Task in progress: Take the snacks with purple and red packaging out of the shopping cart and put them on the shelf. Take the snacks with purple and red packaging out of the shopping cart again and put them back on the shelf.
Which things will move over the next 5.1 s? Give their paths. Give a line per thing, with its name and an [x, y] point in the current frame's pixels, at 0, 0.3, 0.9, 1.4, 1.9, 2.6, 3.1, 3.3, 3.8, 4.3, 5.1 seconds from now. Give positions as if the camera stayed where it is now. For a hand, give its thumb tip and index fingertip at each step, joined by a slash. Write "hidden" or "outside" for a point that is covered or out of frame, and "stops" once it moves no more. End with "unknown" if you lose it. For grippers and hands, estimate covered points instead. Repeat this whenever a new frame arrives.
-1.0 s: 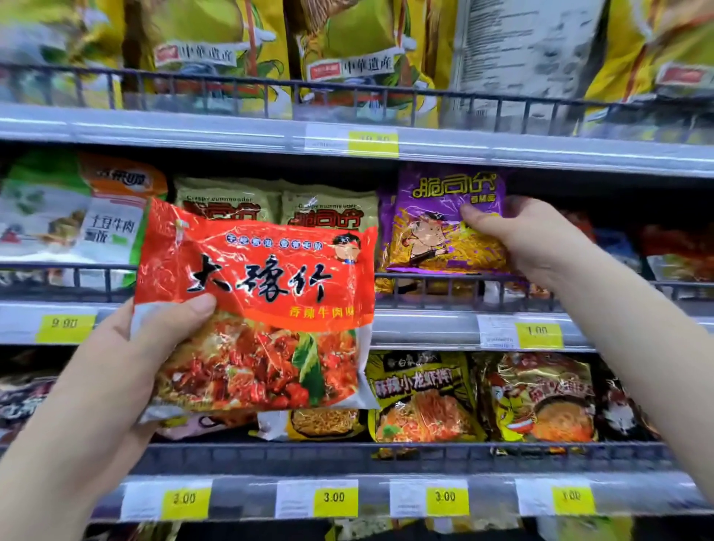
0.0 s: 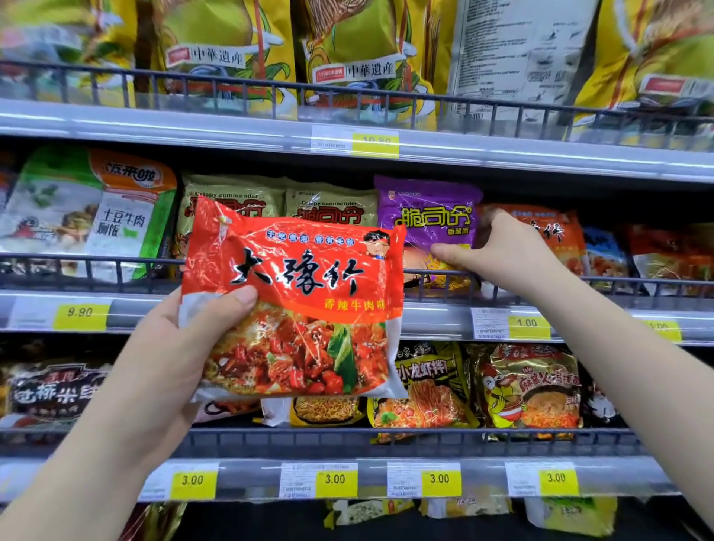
red noodle snack packet: [295, 303] [334, 297] [623, 322] outside outside [697, 249] outside [711, 257] outside hidden hidden
left hand: [257, 291]/[255, 284] [299, 290]/[292, 287] [591, 311]/[580, 309] outside outside/[709, 243] [689, 267]/[651, 251] [681, 269]/[660, 257] [686, 266]/[624, 240] outside outside unknown
right hand: [431, 247]/[471, 234] [469, 233]/[495, 221] outside/[698, 321] outside outside outside outside outside outside outside unknown

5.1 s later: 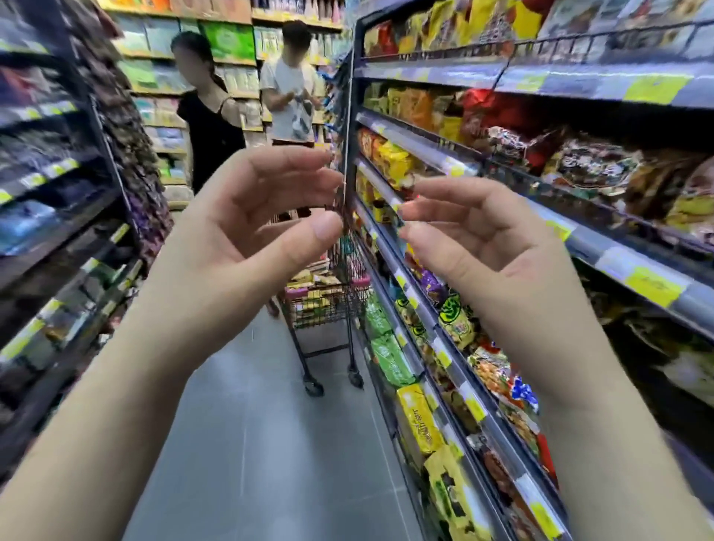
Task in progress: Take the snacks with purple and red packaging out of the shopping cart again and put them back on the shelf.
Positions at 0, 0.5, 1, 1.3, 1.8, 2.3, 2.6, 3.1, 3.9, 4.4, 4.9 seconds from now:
purple snack packet: hidden hidden [285, 263] [285, 263] [285, 263] [285, 263] [285, 263] [286, 263] [288, 248] [284, 237] [285, 226]
left hand: [327, 214]/[320, 159] [288, 177]/[283, 158] [296, 159]/[291, 152] [291, 162]/[288, 159] [282, 171]/[279, 170] [290, 212]/[284, 217] [291, 243]/[280, 249] [292, 261]/[276, 261] [293, 246]/[286, 246] [289, 233]/[279, 235] [287, 222]/[283, 224]
right hand: [419, 235]/[421, 192] [326, 185]/[328, 168] [332, 159]/[330, 153] [324, 161]/[323, 157] [306, 166]/[306, 164] [309, 202]/[308, 202] [313, 220]/[312, 221] [320, 228]/[320, 230] [316, 243]/[325, 246] [315, 255]/[322, 257] [315, 245]/[319, 248]

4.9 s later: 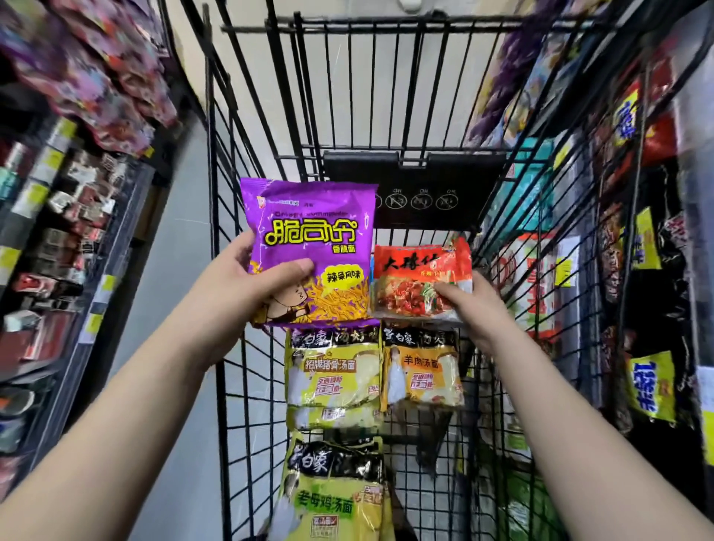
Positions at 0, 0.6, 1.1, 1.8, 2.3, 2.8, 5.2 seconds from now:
purple snack packet: [311, 253] [322, 113] hidden hidden hidden hidden hidden
red noodle snack packet: [421, 282] [689, 207] hidden hidden hidden hidden hidden
left hand: [311, 270]/[304, 238] [264, 170]/[295, 100] unknown
right hand: [428, 281]/[442, 271] outside unknown

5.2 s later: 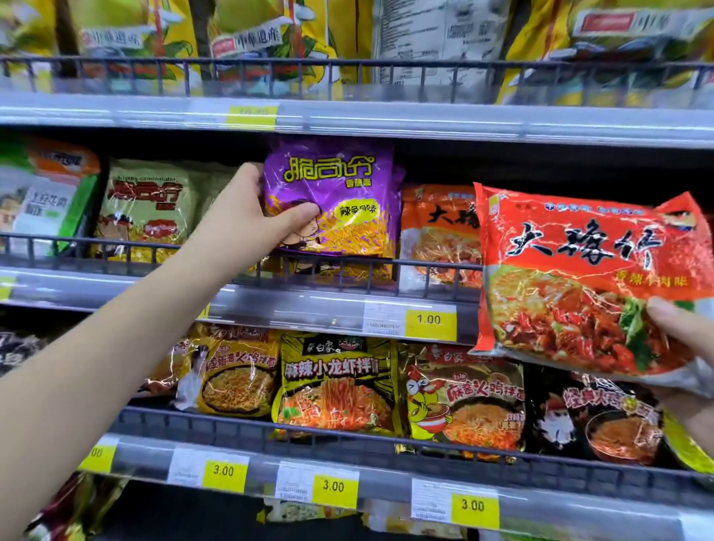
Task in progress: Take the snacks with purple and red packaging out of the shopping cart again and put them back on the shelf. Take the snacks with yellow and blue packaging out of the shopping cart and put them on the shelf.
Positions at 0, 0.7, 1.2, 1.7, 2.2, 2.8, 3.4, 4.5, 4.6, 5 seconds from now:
purple snack packet: [329, 201] [343, 204] [330, 204] [327, 206] [327, 206] [327, 206] [327, 206] hidden hidden hidden
red noodle snack packet: hidden [608, 286] [671, 265] outside outside outside outside hidden hidden hidden
left hand: [312, 212]/[287, 185] [336, 246]/[305, 193] [298, 269]/[287, 216] [578, 243]/[558, 200] [708, 229]/[652, 232] [694, 267]/[638, 256] outside/[664, 227] unknown

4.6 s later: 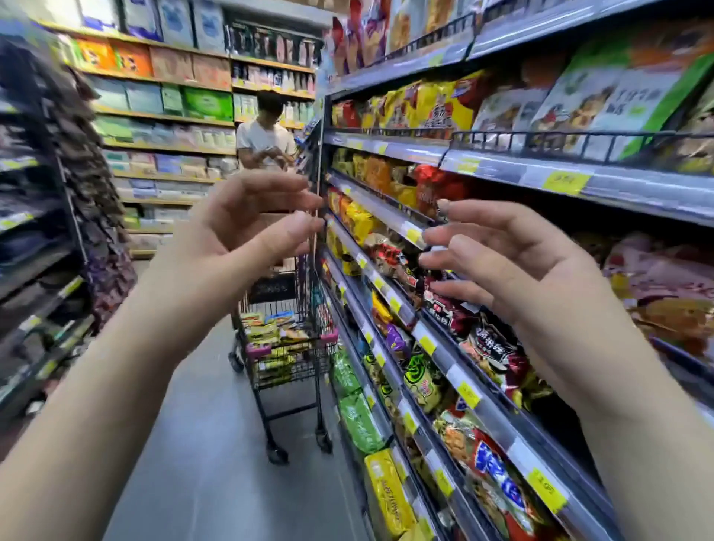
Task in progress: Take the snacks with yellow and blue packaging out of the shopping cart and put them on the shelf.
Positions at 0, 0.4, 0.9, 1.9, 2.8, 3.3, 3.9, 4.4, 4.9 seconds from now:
yellow snack packet: [252, 320] [252, 320] [252, 320] [252, 320] [251, 316] [251, 328] [252, 326] [247, 300] [245, 288]
left hand: [305, 221]/[302, 189] [274, 226]/[270, 211] [275, 217]/[268, 209] [248, 229]/[246, 232] [251, 307]/[245, 308] [249, 321]/[239, 321] [258, 318]/[245, 319] [254, 291]/[248, 293] [251, 280]/[248, 282]
right hand: [466, 249]/[447, 215] [336, 227]/[330, 213] [306, 218]/[302, 212] [274, 222]/[273, 221] [283, 275]/[283, 278] [290, 294]/[290, 295] [288, 300]/[293, 302] [281, 310]/[290, 313] [278, 315]/[280, 317]

